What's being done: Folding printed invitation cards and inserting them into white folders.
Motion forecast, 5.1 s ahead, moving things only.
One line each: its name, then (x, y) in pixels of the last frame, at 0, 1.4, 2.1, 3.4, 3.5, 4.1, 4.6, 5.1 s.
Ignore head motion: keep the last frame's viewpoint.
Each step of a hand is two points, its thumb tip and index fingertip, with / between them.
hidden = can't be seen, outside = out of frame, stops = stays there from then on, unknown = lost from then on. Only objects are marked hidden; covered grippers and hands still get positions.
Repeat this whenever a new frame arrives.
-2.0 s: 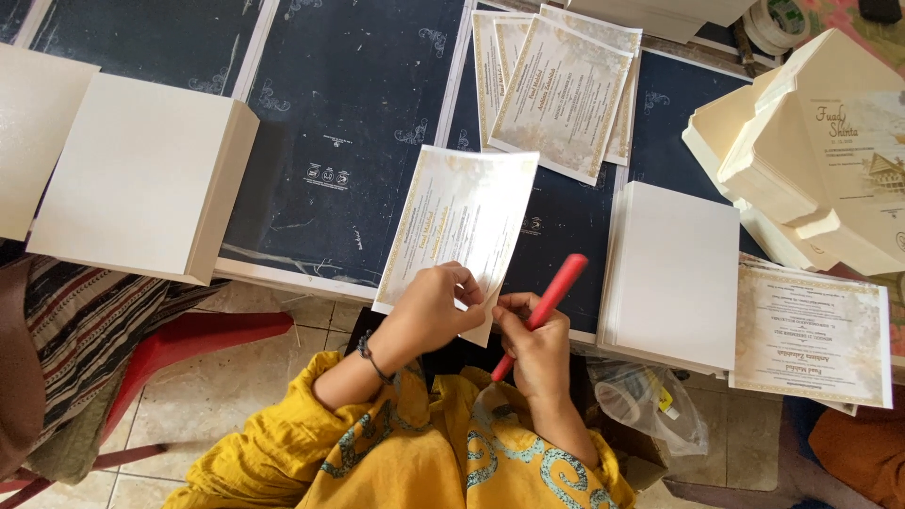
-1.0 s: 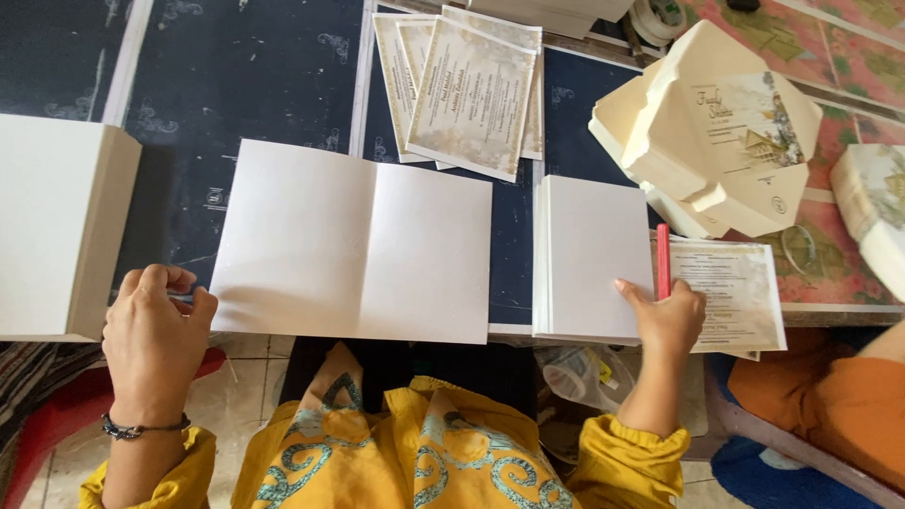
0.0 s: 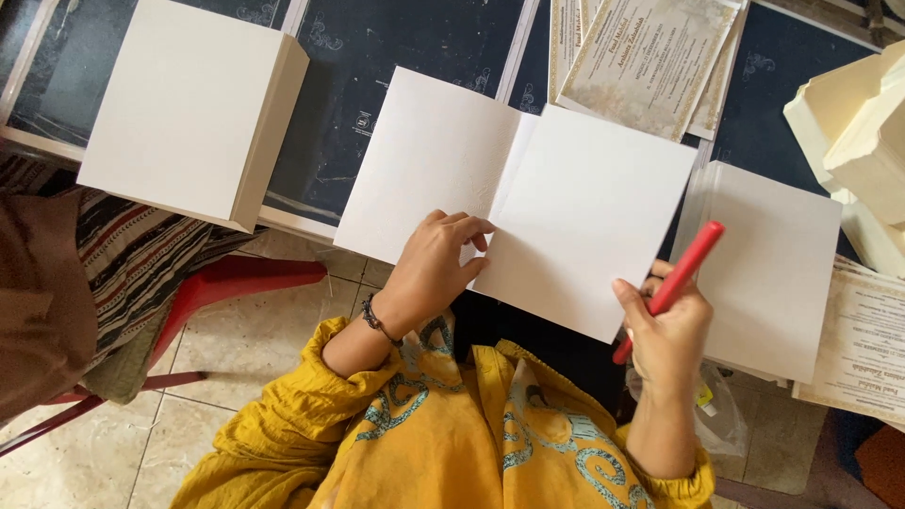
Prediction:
red smoothing stick: (673, 287) (618, 244) (616, 230) (494, 274) (517, 256) (601, 227) (651, 258) (579, 246)
printed folded invitation card: (474, 191) (478, 192) (532, 202) (528, 209) (525, 214) (526, 217) (522, 194) (655, 58)
white insert board: (587, 222) (560, 216) hidden hidden hidden hidden hidden hidden
left hand: (483, 263)/(490, 232) (481, 277)/(502, 263) (497, 247)/(515, 239) (515, 351)/(518, 351) (526, 349)/(549, 334) (466, 253)/(456, 215) (481, 220)/(484, 180) (489, 3)/outside
right hand: (619, 284)/(644, 268) (583, 272)/(614, 257) (590, 253)/(588, 259) (490, 269)/(459, 246) (516, 243)/(473, 221) (600, 213)/(561, 175) (647, 284)/(657, 260) (563, 260)/(585, 244)

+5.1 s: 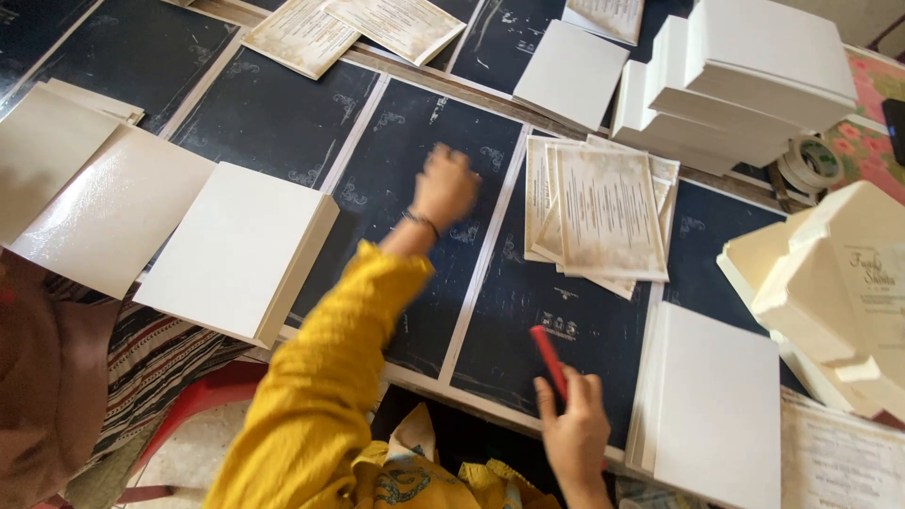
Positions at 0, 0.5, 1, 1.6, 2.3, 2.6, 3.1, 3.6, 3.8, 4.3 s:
red smoothing stick: (554, 370) (549, 393) (554, 385) (598, 405) (585, 430) (578, 430) (576, 430) (571, 393) (599, 386) (764, 421)
printed folded invitation card: (300, 37) (320, 12) (395, 59) (562, 362) (531, 377) (529, 377) (523, 375) (513, 366) (495, 351) (478, 330)
left hand: (478, 177)/(464, 169) (355, 88)/(320, 66) (382, 35)/(377, 5) (476, 333)/(488, 324) (543, 427)/(533, 407) (538, 456)/(531, 420) (530, 438)/(520, 423) (496, 391)/(492, 381) (388, 326)/(387, 319) (343, 333)/(337, 325)
right hand: (541, 383)/(559, 369) (514, 376)/(543, 361) (524, 369)/(546, 354) (597, 382)/(576, 374) (553, 407)/(550, 401) (542, 405)/(539, 406) (527, 410)/(529, 406) (540, 418)/(545, 408) (579, 412)/(585, 401) (716, 427)/(755, 444)

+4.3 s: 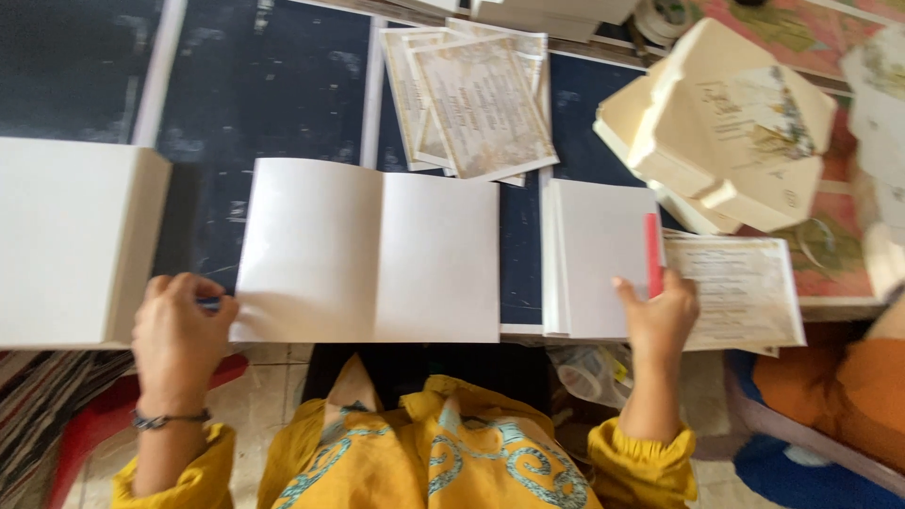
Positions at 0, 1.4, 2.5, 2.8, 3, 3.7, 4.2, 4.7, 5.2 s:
red smoothing stick: (653, 262) (525, 289) (493, 267) (489, 257) (488, 280) (405, 268) (428, 298) (454, 312) (444, 307)
printed folded invitation card: (371, 254) (363, 249) (368, 252) (416, 253) (419, 253) (413, 255) stops
white insert board: (612, 259) (448, 254) (439, 257) (467, 216) hidden hidden hidden hidden hidden
left hand: (228, 304)/(219, 298) (374, 315)/(374, 290) (307, 375)/(287, 319) (389, 295)/(387, 291) (427, 304)/(406, 255) (450, 385)/(470, 345) (449, 386)/(466, 363) (366, 316)/(356, 293) (383, 311)/(376, 283)
right hand: (617, 280)/(649, 284) (490, 287)/(508, 273) (480, 295)/(499, 287) (475, 277)/(479, 287) (464, 313)/(492, 297) (391, 260)/(372, 257) (414, 287)/(370, 284) (446, 304)/(389, 279) (459, 326)/(445, 295)

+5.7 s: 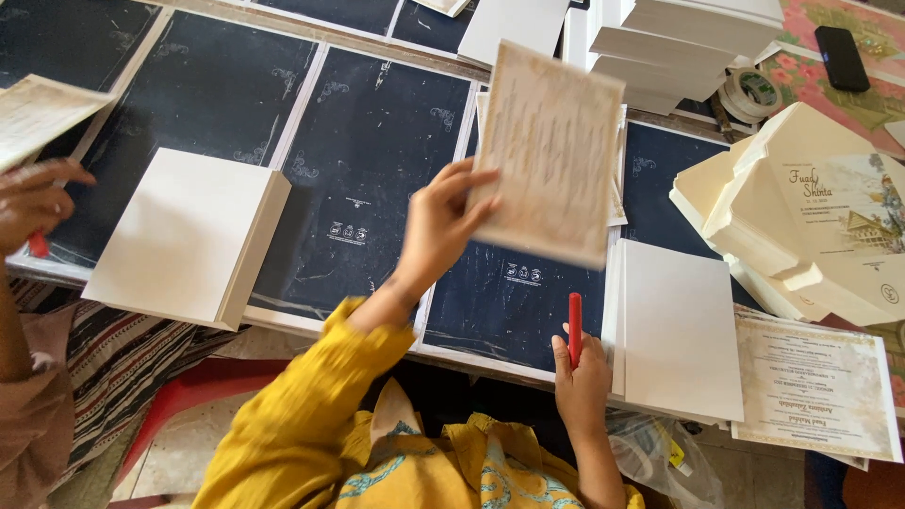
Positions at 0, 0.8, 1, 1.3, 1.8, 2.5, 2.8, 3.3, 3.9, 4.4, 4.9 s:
red smoothing stick: (574, 334) (578, 329) (629, 295) (642, 198) (644, 207) (638, 265) (638, 249) (654, 330) (653, 328) (654, 330) (505, 349)
printed folded invitation card: (549, 156) (573, 159) (572, 162) (569, 159) (582, 143) (579, 223) (569, 214) (579, 174) (576, 162) stops
printed folded invitation card: hidden hidden hidden hidden hidden hidden hidden (378, 56) (378, 56) (375, 74) (453, 253)
stack of finished invitation cards: (554, 167) (554, 167) (569, 163) (568, 161) (589, 138) (589, 214) (576, 208) (580, 174) (576, 163) stops
left hand: (498, 202)/(497, 176) (544, 214)/(503, 159) (529, 188)/(497, 164) (517, 156)/(488, 157) (539, 168)/(529, 155) (545, 204)/(525, 143) (527, 212)/(520, 183) (554, 170)/(541, 186) (439, 111)/(449, 101) (344, 118)/(348, 121) (475, 319)/(464, 310)
right hand: (557, 341)/(564, 328) (559, 334)/(562, 335) (603, 282)/(605, 287) (623, 202)/(633, 201) (614, 184)/(624, 193) (600, 242)/(632, 229) (596, 252)/(629, 235) (639, 310)/(643, 297) (642, 310)/(637, 296) (644, 310)/(643, 296) (485, 319)/(477, 319)

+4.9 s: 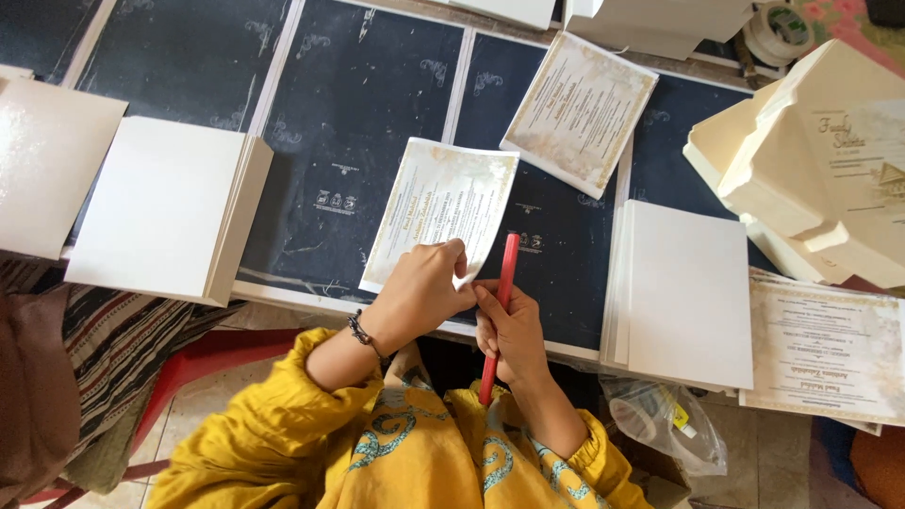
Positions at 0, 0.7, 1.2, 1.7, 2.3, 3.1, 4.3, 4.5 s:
red smoothing stick: (499, 318) (511, 335) (579, 326) (759, 301) (798, 349) (580, 294) (558, 264) (541, 256)
printed folded invitation card: (441, 219) (457, 239) (448, 230) (431, 245) (435, 242) (442, 244) (430, 244) (428, 235)
white insert board: (689, 294) (689, 294) (689, 294) (686, 292) (712, 267) (497, 251) (496, 252) (483, 249)
left hand: (467, 288)/(455, 280) (467, 310)/(464, 310) (308, 271)/(306, 272) (279, 284)/(280, 276) (387, 284)/(398, 269) (425, 311)/(428, 285) (356, 351)/(354, 314) (362, 309)/(380, 295)
right hand: (477, 288)/(470, 289) (479, 312)/(483, 314) (558, 326)/(560, 327) (700, 313)/(752, 320) (750, 319)/(791, 331) (545, 283)/(563, 269) (536, 289)/(556, 279) (522, 286)/(541, 281)

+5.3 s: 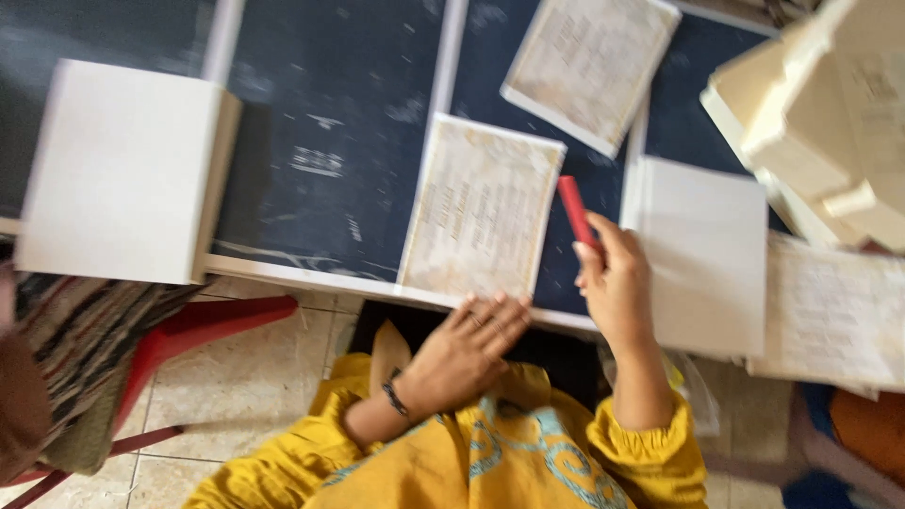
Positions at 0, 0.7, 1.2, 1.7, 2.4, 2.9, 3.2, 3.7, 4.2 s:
red smoothing stick: (580, 226) (459, 208) (512, 188) (533, 178) (589, 293) (562, 289) (551, 279) (546, 279) (558, 267)
printed folded invitation card: (481, 215) (481, 219) (481, 225) (482, 224) (505, 178) (613, 73) stops
printed folded invitation card: hidden hidden hidden hidden outside outside outside outside (476, 142)
left hand: (507, 366)/(533, 314) (494, 359)/(521, 327) (468, 327)/(489, 318) (429, 256)/(414, 214) (465, 182)/(466, 152) (512, 45)/(518, 25) outside outside (493, 250)/(498, 233)
right hand: (574, 247)/(578, 221) (443, 191)/(446, 194) (508, 196)/(488, 168) (532, 194)/(523, 171) (584, 285)/(584, 266) (539, 284)/(562, 255) (512, 267)/(541, 245) (509, 268)/(539, 247) (531, 259)/(527, 253)

